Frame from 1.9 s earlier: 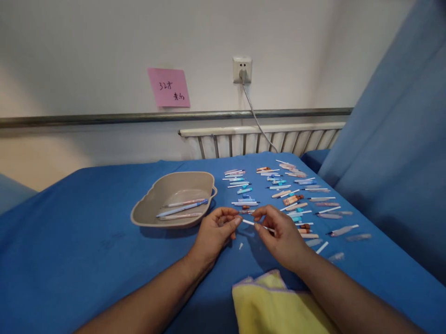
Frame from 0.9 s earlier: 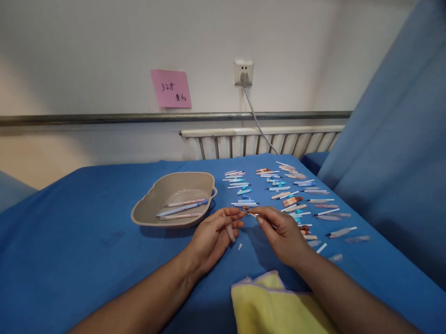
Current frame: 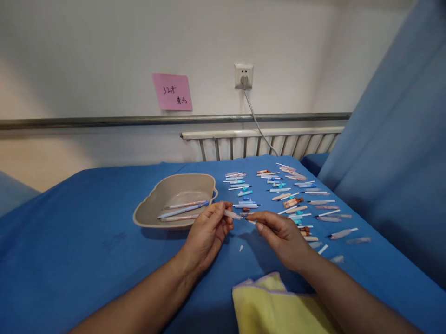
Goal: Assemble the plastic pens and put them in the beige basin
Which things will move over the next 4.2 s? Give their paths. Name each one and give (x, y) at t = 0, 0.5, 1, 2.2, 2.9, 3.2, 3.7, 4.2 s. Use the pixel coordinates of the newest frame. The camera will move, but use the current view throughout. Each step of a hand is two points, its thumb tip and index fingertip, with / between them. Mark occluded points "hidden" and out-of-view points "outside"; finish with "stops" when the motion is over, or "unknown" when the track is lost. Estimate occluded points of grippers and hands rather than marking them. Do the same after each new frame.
white pen refill: (252, 222) (252, 223) (253, 223) (253, 223) (257, 237) (262, 239) (266, 252) (237, 207)
translucent pen grip section: (232, 214) (232, 216) (232, 215) (233, 216) (242, 233) (246, 237) (255, 263) (230, 231)
left hand: (227, 204)/(232, 205) (229, 206)/(232, 207) (227, 208)/(232, 206) (234, 210)/(227, 201) (258, 237)/(251, 229) (254, 236)/(254, 238) (265, 266)/(271, 268) (238, 216)/(240, 214)
right hand: (258, 225)/(247, 219) (258, 227)/(247, 223) (259, 226)/(248, 221) (259, 226)/(247, 222) (258, 224)/(254, 221) (263, 216)/(255, 216) (272, 214)/(249, 212) (249, 239)/(241, 235)

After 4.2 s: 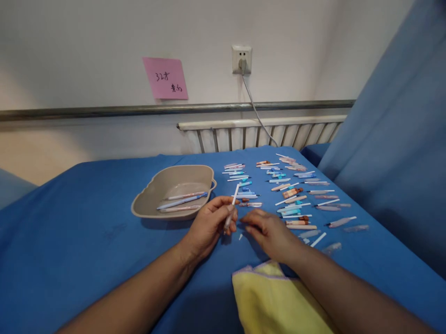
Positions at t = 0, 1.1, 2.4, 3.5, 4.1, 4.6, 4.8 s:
white pen refill: (235, 197) (235, 198) (243, 207) (246, 218) hidden hidden hidden
pink patterned pen barrel: (251, 205) (251, 205) (261, 198) (255, 207) (253, 208) (252, 216) (253, 222)
left hand: (236, 206)/(237, 204) (235, 208)/(237, 205) (242, 216)/(244, 215) (248, 222)/(248, 221) (250, 223)/(245, 216) (245, 221)/(242, 219) (248, 226)/(246, 224)
right hand: (247, 228)/(239, 225) (255, 216)/(247, 206) (268, 192)/(263, 192) (266, 195)/(261, 197) (264, 197)/(259, 201) (256, 218)/(256, 220) (255, 227)/(254, 229)

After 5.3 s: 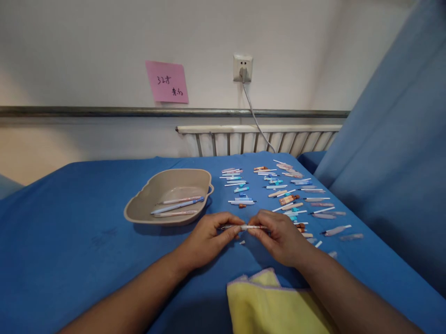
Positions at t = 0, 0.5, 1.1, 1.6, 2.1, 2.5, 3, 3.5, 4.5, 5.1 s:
translucent pen grip section: (231, 226) (234, 225) (233, 218) (231, 219) (233, 217) (232, 220) (231, 229) (237, 229) (229, 225) (224, 230)
pink patterned pen barrel: (254, 226) (250, 228) (251, 224) (251, 224) (251, 222) (249, 225) (245, 232) (248, 231) (246, 229) (255, 217)
left hand: (242, 229)/(248, 229) (241, 232)/(242, 207) (241, 226)/(237, 213) (241, 223)/(241, 214) (243, 224)/(241, 217) (246, 231)/(240, 220) (245, 235)/(235, 230) (242, 223)/(232, 232) (243, 229)/(237, 227) (245, 230)/(239, 231)
right hand: (252, 231)/(249, 234) (250, 232)/(243, 228) (254, 229)/(247, 222) (252, 230)/(246, 225) (253, 228)/(248, 223) (252, 230)/(247, 226) (250, 234)/(245, 234) (249, 236)/(243, 231) (249, 233)/(246, 230) (258, 210)/(261, 216)

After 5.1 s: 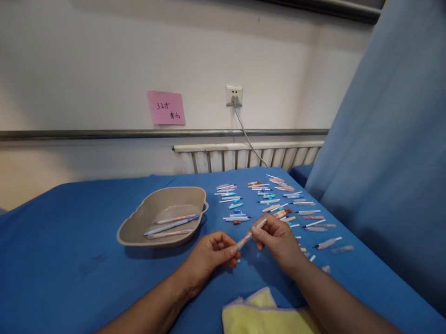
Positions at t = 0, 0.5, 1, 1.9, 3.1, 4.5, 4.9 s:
pink patterned pen barrel: (250, 235) (233, 222) (239, 229) (244, 237) stops
small white pen plunger: (238, 261) (244, 244) (249, 227) (253, 230) stops
left hand: (240, 248)/(235, 251) (232, 233)/(231, 234) (236, 238)/(235, 243) (240, 245)/(239, 244) stops
right hand: (252, 227)/(256, 234) (237, 261)/(235, 257) (251, 227)/(250, 231) (256, 229)/(255, 228) (258, 236)/(252, 241) (257, 230)/(255, 234) (259, 231)/(255, 235)

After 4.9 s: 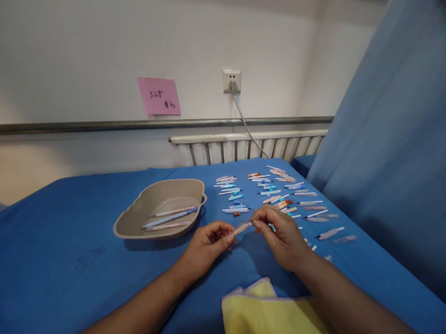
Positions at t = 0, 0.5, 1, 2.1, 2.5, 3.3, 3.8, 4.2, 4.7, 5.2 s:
pink patterned pen barrel: (241, 229) (242, 228) (242, 229) (244, 230) (243, 230) (242, 231) (242, 232) (242, 233) (241, 234) (240, 240)
left hand: (238, 237)/(236, 239) (238, 236)/(237, 239) (238, 238)/(237, 240) (241, 240)/(238, 243) (240, 239)/(238, 241) (241, 240)/(237, 242) (240, 239)/(238, 242) (240, 241)/(237, 244) (240, 242)/(237, 244) (240, 244)/(238, 250)
right hand: (257, 222)/(253, 227) (258, 220)/(256, 226) (258, 223)/(254, 228) (255, 216)/(254, 215) (253, 218)/(253, 216) (251, 220)/(253, 223) (251, 221)/(252, 223) (250, 221)/(252, 224) (248, 223)/(251, 225) (246, 225)/(250, 231)

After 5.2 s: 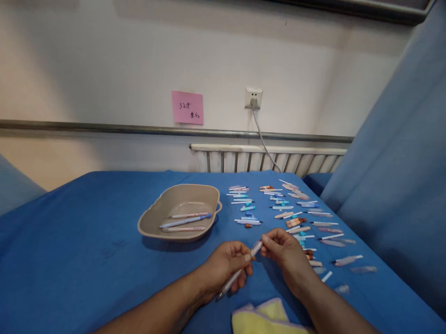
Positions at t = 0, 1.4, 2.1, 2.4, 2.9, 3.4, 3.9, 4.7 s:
translucent pen grip section: (228, 285) (225, 260) hidden hidden hidden hidden hidden hidden
pink patterned pen barrel: (254, 250) (239, 229) (254, 236) stops
brown pen clip cap: (248, 226) (248, 226) (274, 220) (265, 225) (263, 226) stops
left hand: (255, 254)/(252, 260) (240, 232)/(237, 238) (254, 244)/(249, 251) (254, 246)/(250, 256) (254, 245)/(251, 253) (253, 244)/(250, 250) stops
right hand: (262, 236)/(264, 243) (256, 236)/(247, 225) (276, 215)/(273, 216) (271, 222)/(267, 220) (269, 226)/(264, 222) stops

